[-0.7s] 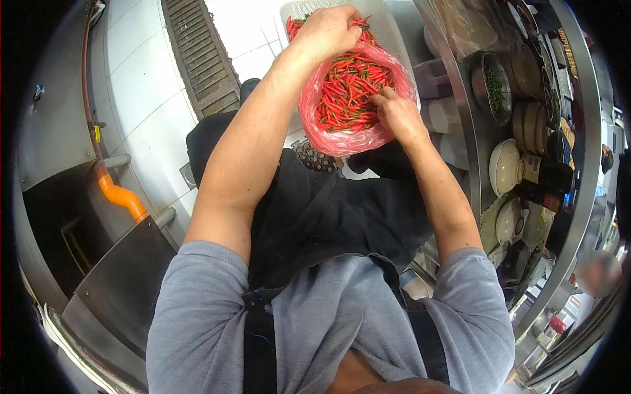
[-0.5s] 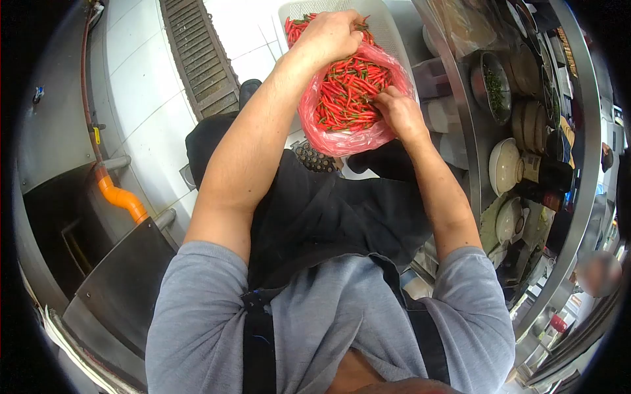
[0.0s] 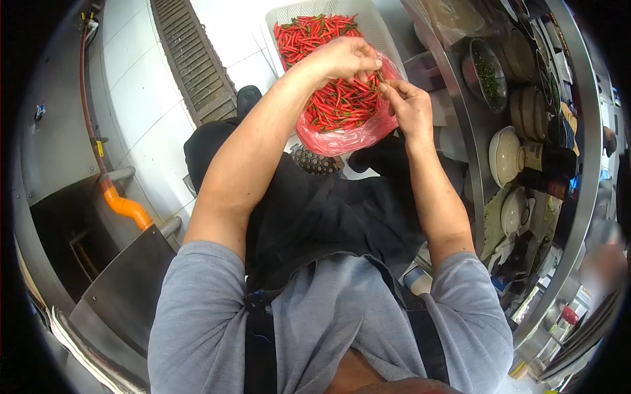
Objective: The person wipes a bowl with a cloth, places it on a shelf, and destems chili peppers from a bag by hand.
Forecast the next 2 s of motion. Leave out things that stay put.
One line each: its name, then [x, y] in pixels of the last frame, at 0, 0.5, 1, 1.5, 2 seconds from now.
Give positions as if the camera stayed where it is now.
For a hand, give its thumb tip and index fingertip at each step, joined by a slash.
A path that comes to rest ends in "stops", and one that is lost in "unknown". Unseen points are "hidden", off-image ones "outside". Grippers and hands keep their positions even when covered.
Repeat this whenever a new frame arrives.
pink plastic bag of chili peppers: [347, 106] [347, 106] [347, 106] [347, 99] [373, 87]
red chili pepper: [378, 71] [374, 78] [328, 21] hidden hidden
left hand: [379, 66]/[375, 64] [378, 69]/[377, 70] [327, 26]/[327, 14] [307, 76]/[305, 73] [354, 45]/[372, 39]
right hand: [382, 88]/[383, 86] [377, 94]/[377, 87] [504, 74]/[509, 71] [393, 101]/[408, 90] [410, 106]/[405, 93]

